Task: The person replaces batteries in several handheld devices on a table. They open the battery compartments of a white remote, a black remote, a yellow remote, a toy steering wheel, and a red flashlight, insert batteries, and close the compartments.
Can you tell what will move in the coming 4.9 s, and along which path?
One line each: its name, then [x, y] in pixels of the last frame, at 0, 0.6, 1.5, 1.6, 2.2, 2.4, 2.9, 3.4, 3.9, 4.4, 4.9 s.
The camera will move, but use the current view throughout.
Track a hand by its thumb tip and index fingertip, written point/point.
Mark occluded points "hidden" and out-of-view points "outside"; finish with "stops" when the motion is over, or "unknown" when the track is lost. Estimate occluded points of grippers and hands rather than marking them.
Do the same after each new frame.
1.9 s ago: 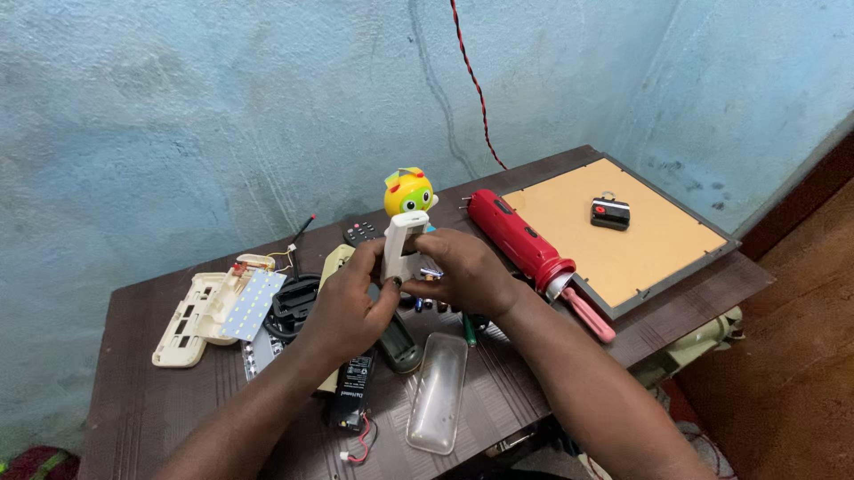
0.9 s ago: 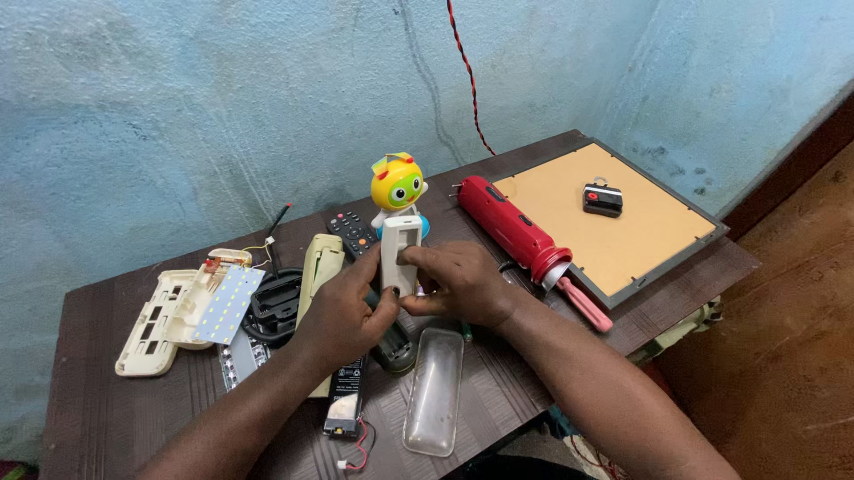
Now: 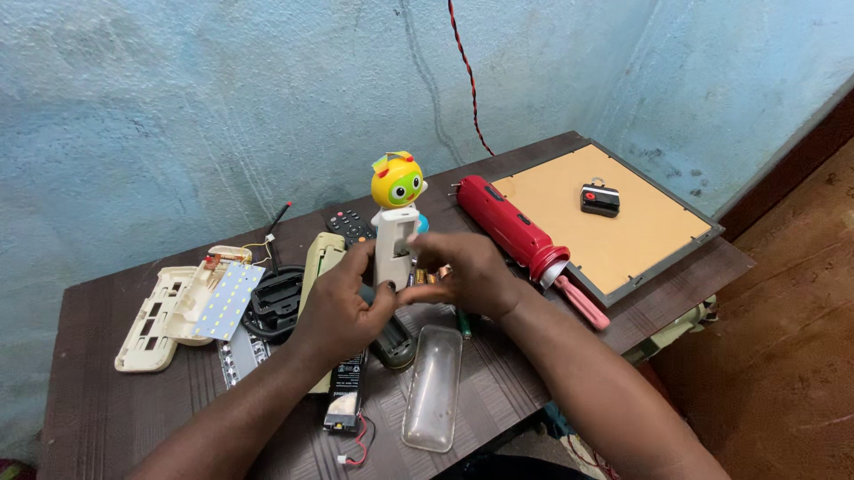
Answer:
small blue battery: [412, 294] [412, 294] [416, 273] [421, 263] [427, 234] [417, 234] [413, 240] [408, 243] [407, 243] stops
right hand: [408, 303]/[413, 248] [419, 254]/[425, 246] [422, 296]/[416, 254] [430, 264]/[421, 228] [435, 243]/[431, 230] [429, 237]/[425, 225] [420, 249]/[434, 238] [411, 255]/[420, 239] [412, 246]/[417, 234] [409, 238]/[416, 232] [413, 242]/[420, 228]

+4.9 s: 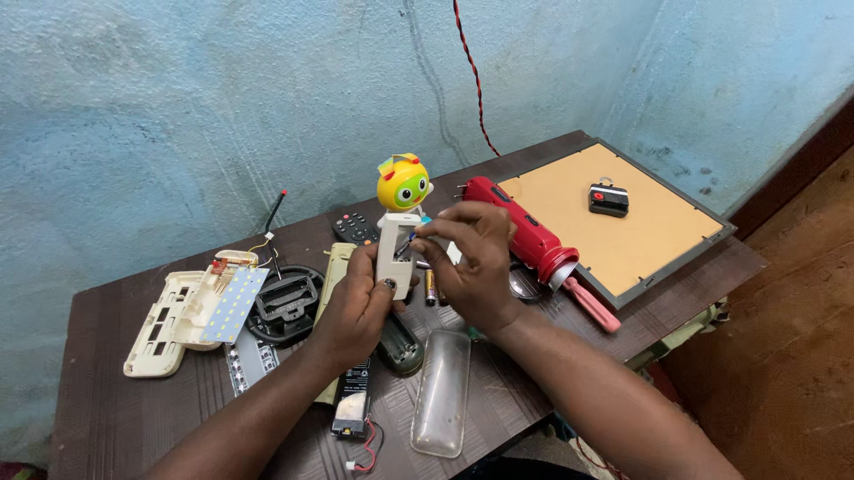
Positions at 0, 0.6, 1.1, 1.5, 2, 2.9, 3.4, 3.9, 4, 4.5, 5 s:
white remote control: [395, 256] [395, 263] [390, 258] [379, 249] [384, 252] [391, 254] [394, 255] [403, 258] [402, 256] [367, 253] [375, 261]
small blue battery: [407, 245] [403, 248] [395, 234] [380, 232] [386, 237] [396, 237] [400, 240] [397, 250] [396, 252] [393, 262] [392, 277]
small blue battery: [427, 267] [427, 267] [427, 267] [427, 267] [424, 264] [442, 221] [445, 212] [448, 206] [446, 210] [415, 249] [411, 251]
left hand: [389, 279]/[392, 251] [385, 289]/[395, 258] [380, 283]/[385, 248] [372, 273]/[378, 247] [376, 276]/[382, 245] [385, 276]/[384, 249] [393, 280]/[383, 251] [400, 282]/[396, 251] [403, 279]/[399, 251] [376, 251]/[377, 254] [366, 254]/[384, 258]
right hand: [419, 246]/[426, 232] [410, 251]/[412, 239] [396, 269]/[388, 246] [450, 227]/[446, 218] [425, 266]/[436, 258] [435, 225]/[437, 212] [447, 221]/[436, 199] [450, 217]/[452, 200] [446, 222]/[450, 206] [417, 263]/[413, 242] [414, 265]/[419, 244]

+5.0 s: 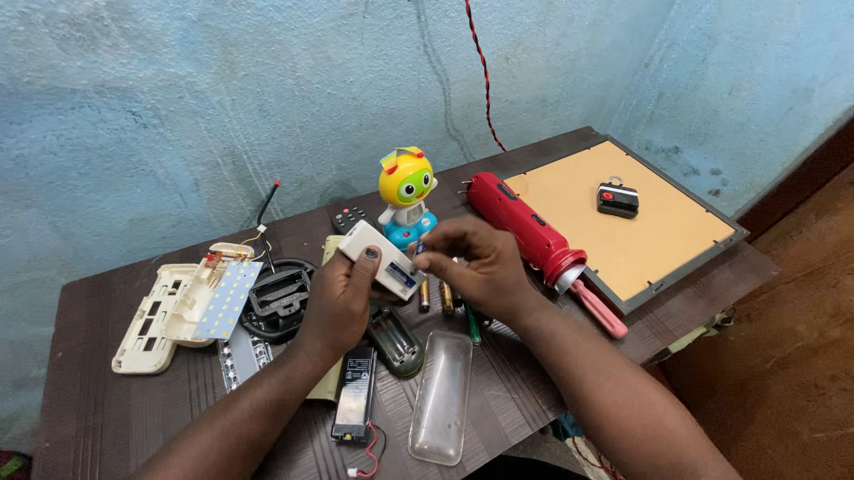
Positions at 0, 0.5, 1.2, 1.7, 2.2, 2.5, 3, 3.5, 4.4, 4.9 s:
white remote control: [380, 260] [381, 260] [382, 261] [378, 258] [382, 257] [385, 258] [385, 257] [382, 258] [400, 264] [400, 266]
small blue battery: [419, 251] [399, 272] [398, 274] [397, 277] [396, 280] [396, 278] [396, 276] [397, 273] [414, 278] [414, 282]
left hand: [372, 253]/[390, 257] [380, 254]/[392, 259] [379, 252]/[389, 260] [374, 248]/[383, 257] [381, 249]/[384, 256] [381, 249]/[384, 252] [383, 251]/[384, 255] [377, 249]/[382, 257] [406, 279]/[399, 261] [406, 284]/[397, 251]
right hand: [422, 266]/[428, 244] [408, 285]/[408, 267] [404, 290]/[400, 276] [400, 300]/[396, 276] [401, 283]/[399, 271] [402, 287]/[398, 273] [405, 294]/[400, 279] [408, 306]/[395, 291] [420, 293]/[423, 279] [420, 297]/[429, 283]

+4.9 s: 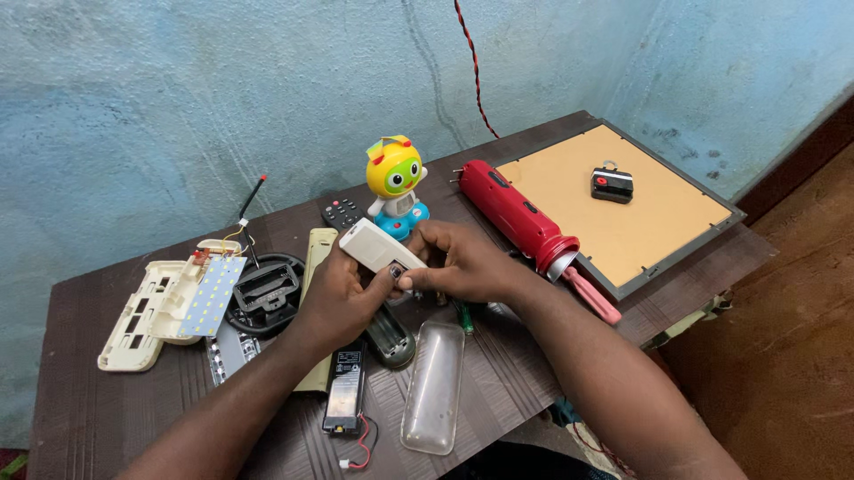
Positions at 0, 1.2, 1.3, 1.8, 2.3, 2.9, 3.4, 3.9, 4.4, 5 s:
white remote control: [383, 253] [370, 242] [367, 241] [357, 238] [357, 238] [358, 242] [359, 242] [369, 251] [361, 240] [378, 242]
small blue battery: hidden [387, 261] [385, 259] [363, 248] [360, 247] [362, 251] hidden hidden hidden hidden
small blue battery: [398, 269] [392, 255] [390, 252] [367, 241] [364, 239] [367, 242] hidden hidden hidden hidden
white battery cover: hidden [440, 224] [441, 220] [389, 250] [384, 251] [385, 257] [380, 259] [385, 271] [380, 259] hidden
left hand: [390, 272]/[380, 238] [361, 237]/[367, 227] [353, 235]/[360, 223] [340, 234]/[344, 216] [337, 231]/[343, 220] [342, 230]/[349, 223] [330, 230]/[359, 219] [350, 235]/[368, 232] [327, 231]/[359, 207] [382, 252]/[368, 232]
right hand: [404, 284]/[413, 269] [451, 226]/[446, 217] [455, 223]/[448, 210] [406, 256]/[394, 249] [397, 283]/[386, 251] [404, 285]/[380, 251] [399, 290]/[379, 257] [399, 307]/[382, 267] [393, 310]/[382, 250] [404, 262]/[393, 247]

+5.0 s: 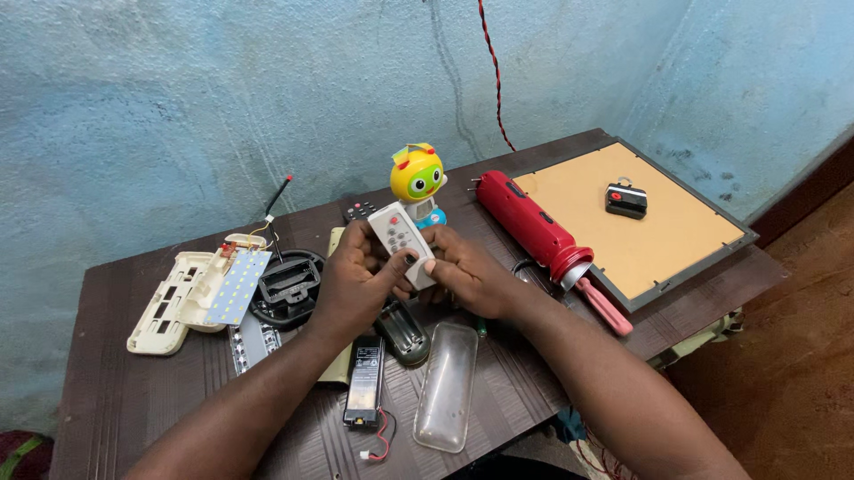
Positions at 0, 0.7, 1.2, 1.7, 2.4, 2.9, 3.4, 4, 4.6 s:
white remote control: [403, 245] [416, 255] [417, 249] [414, 254] [429, 261] [432, 262] [430, 259] [431, 259] [477, 199]
left hand: [407, 255]/[394, 235] [394, 243]/[411, 241] [407, 267]/[416, 229] [406, 266]/[413, 235] [417, 277]/[417, 231] [421, 280]/[418, 232] [420, 278]/[416, 230] stops
right hand: [427, 265]/[415, 251] [423, 258]/[412, 258] [425, 247]/[409, 247] [422, 253]/[410, 251] [442, 236]/[427, 240] [440, 240]/[423, 241] [430, 250]/[423, 242] [431, 249]/[418, 236] [473, 193]/[483, 155]

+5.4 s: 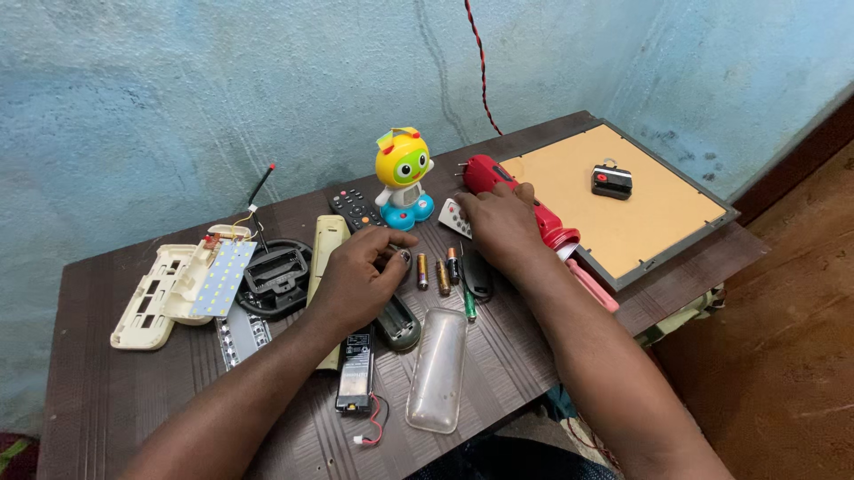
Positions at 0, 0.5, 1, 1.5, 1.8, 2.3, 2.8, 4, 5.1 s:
dark green-black remote: [396, 321] [396, 321] [396, 321] [396, 321] [396, 321] [381, 298] [394, 295] [383, 302] [381, 296]
left hand: [401, 258]/[410, 242] [401, 258]/[408, 241] [377, 237]/[389, 227] [370, 251]/[384, 238] [364, 244]/[379, 234] [370, 240]/[379, 234] [367, 237]/[381, 228] [313, 288]/[340, 276] [263, 315]/[260, 260]
right hand: [474, 214]/[458, 200] [447, 214]/[452, 202] [409, 272]/[412, 260] [401, 280]/[403, 267] [412, 366]/[384, 311] [420, 341]/[415, 314] [414, 281]/[423, 270] [387, 337]/[413, 297] [402, 316]/[408, 293]

